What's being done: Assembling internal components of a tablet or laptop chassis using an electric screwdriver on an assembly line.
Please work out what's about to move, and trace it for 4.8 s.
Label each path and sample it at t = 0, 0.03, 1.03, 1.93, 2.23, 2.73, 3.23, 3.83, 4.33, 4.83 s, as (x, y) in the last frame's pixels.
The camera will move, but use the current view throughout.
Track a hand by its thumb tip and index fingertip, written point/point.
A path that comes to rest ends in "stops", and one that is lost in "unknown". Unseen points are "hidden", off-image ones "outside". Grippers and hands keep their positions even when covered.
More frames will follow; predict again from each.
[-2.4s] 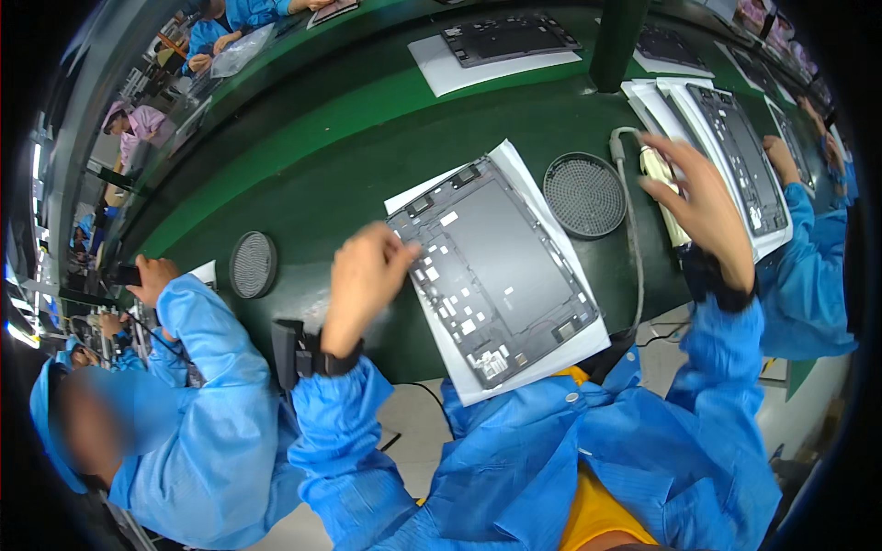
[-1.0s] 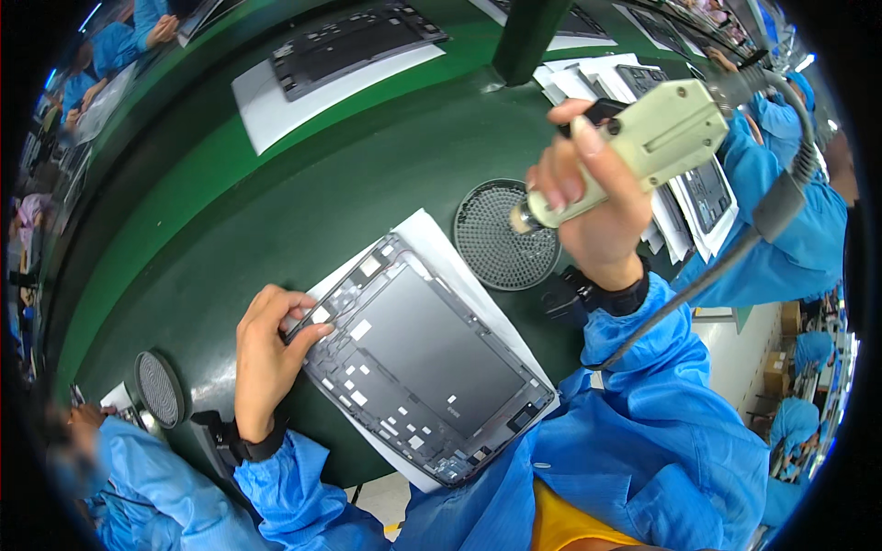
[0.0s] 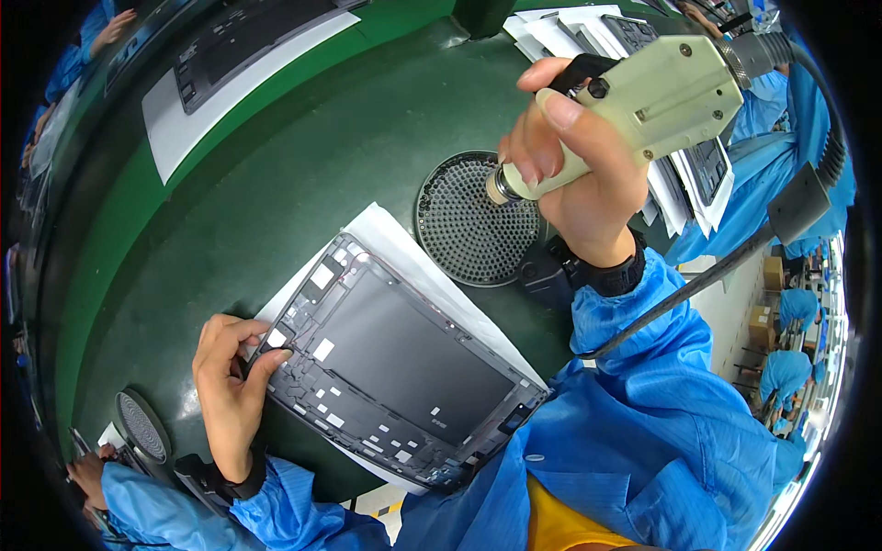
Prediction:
cream electric screwdriver: (637, 113) (639, 113) (611, 109) (172, 318) (183, 304) (181, 333) (184, 334) (620, 108) (682, 137) (630, 117)
gray tablet chassis on white sheet: (393, 365) (394, 365) (396, 365) (410, 376) (407, 378) (408, 378) (409, 379) (400, 365) (403, 369) (394, 375)
left hand: (283, 357)/(264, 333) (283, 357)/(264, 333) (285, 354)/(264, 328) (285, 340)/(262, 338) (281, 342)/(259, 341) (281, 341)/(258, 343) (279, 341)/(257, 341) (276, 349)/(274, 330) (317, 281)/(297, 265) (293, 285)/(280, 274)
right hand: (554, 97)/(517, 77) (556, 96)/(519, 77) (537, 100)/(506, 84) (160, 327)/(160, 289) (171, 316)/(171, 283) (170, 333)/(171, 302) (179, 346)/(182, 323) (500, 94)/(400, 63) (648, 114)/(577, 46) (574, 98)/(504, 60)

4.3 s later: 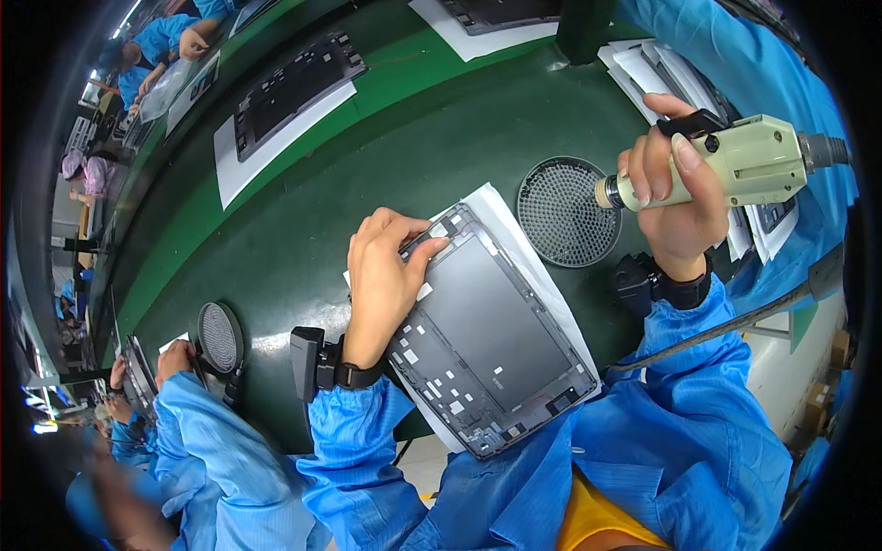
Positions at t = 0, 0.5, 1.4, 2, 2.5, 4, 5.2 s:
cream electric screwdriver: (717, 165) (677, 148) (669, 152) (682, 156) (668, 161) (667, 159) (656, 144)
gray tablet chassis on white sheet: (482, 331) (474, 332) (471, 321) (486, 323) (482, 326) (477, 325) (461, 324)
left hand: (435, 241)/(422, 226) (416, 240)/(407, 231) (415, 251)/(418, 235) (410, 244)/(416, 228) (414, 251)/(405, 248) (408, 250)/(405, 235) (363, 312)/(346, 280)
right hand: (683, 144)/(639, 90) (631, 130)/(589, 98) (648, 128)/(605, 83) (652, 128)/(600, 84) (645, 135)/(597, 90) (620, 137)/(584, 106) (600, 132)/(572, 105)

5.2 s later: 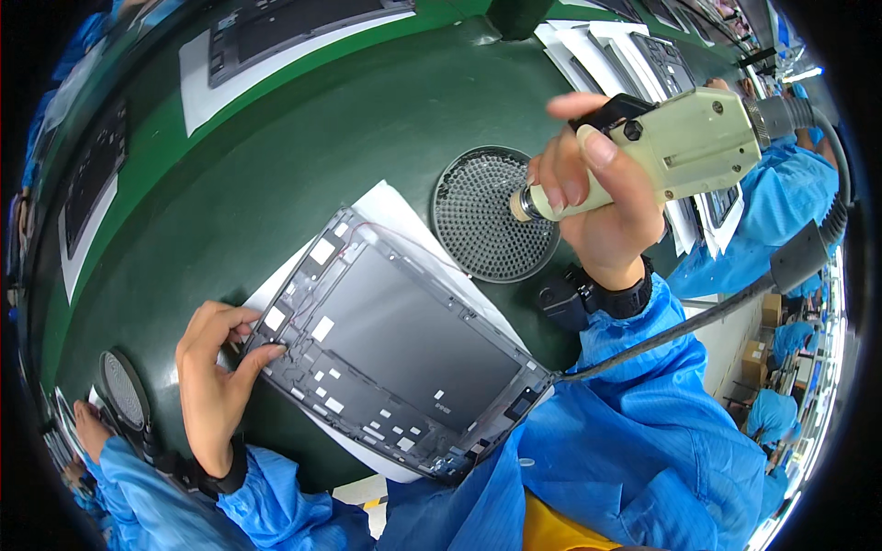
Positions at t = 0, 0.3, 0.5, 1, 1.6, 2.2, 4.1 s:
cream electric screwdriver: (659, 154) (711, 178) (468, 263) (135, 390) (142, 428) (630, 149) (680, 196)
gray tablet chassis on white sheet: (397, 351) (328, 415) (322, 427) (326, 442) (346, 449) (395, 406) (338, 395)
left hand: (279, 354)/(250, 318) (289, 355)/(258, 317) (290, 353)/(257, 321) (297, 353)/(250, 323) (288, 349)/(250, 324) (438, 439)/(428, 419) (298, 459)/(269, 430)
right hand: (597, 132)/(549, 90) (707, 157)/(622, 52) (366, 225)/(249, 135) (148, 343)/(142, 305) (170, 377)/(162, 358) (598, 171)/(595, 133) (720, 138)/(725, 115)

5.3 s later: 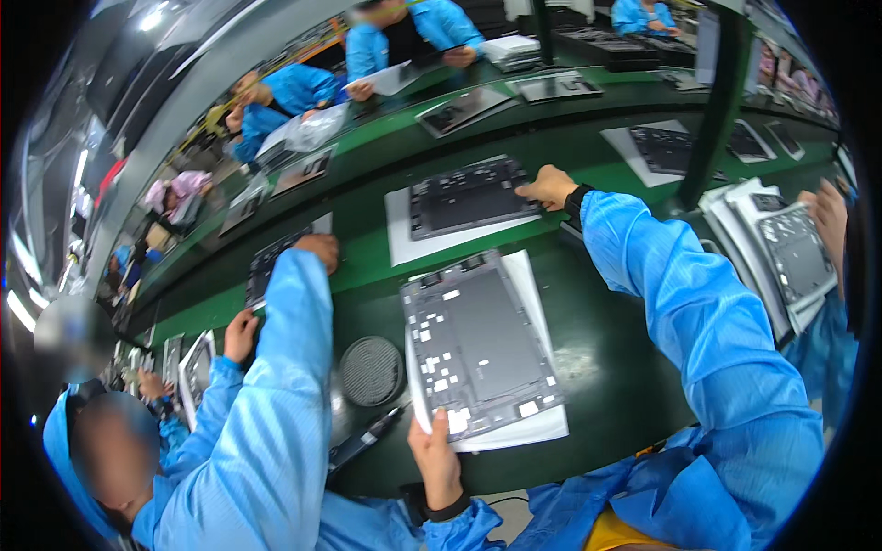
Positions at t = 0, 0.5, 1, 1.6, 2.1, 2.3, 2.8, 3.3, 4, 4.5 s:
cream electric screwdriver: (728, 290) (728, 290) (728, 290) (728, 290) (728, 290) (728, 290) (728, 290) (723, 392) (729, 375) (717, 376)
gray tablet chassis on white sheet: (478, 347) (473, 360) (466, 340) (425, 265) (439, 288) stops
gray tablet chassis on white sheet: (471, 197) (434, 206) (424, 227) (566, 271) (575, 452) (564, 454) (560, 467) (567, 474) (567, 467) (568, 463)
left hand: (441, 411)/(437, 397) (452, 417)/(449, 403) (432, 384)/(435, 381) (425, 322)/(402, 310) (485, 406)/(492, 394) (502, 434)/(499, 434) (527, 407)/(523, 394) (532, 417)/(526, 407) (524, 422)/(514, 414) (523, 423)/(517, 414)
right hand: (520, 195)/(537, 196) (482, 201)/(496, 194) (467, 188)/(472, 185) (634, 249)/(627, 238) (628, 400)/(604, 369) (593, 396)/(562, 374) (728, 407)/(738, 376) (719, 409)/(736, 372) (709, 370)/(700, 355) (690, 370)/(681, 357)

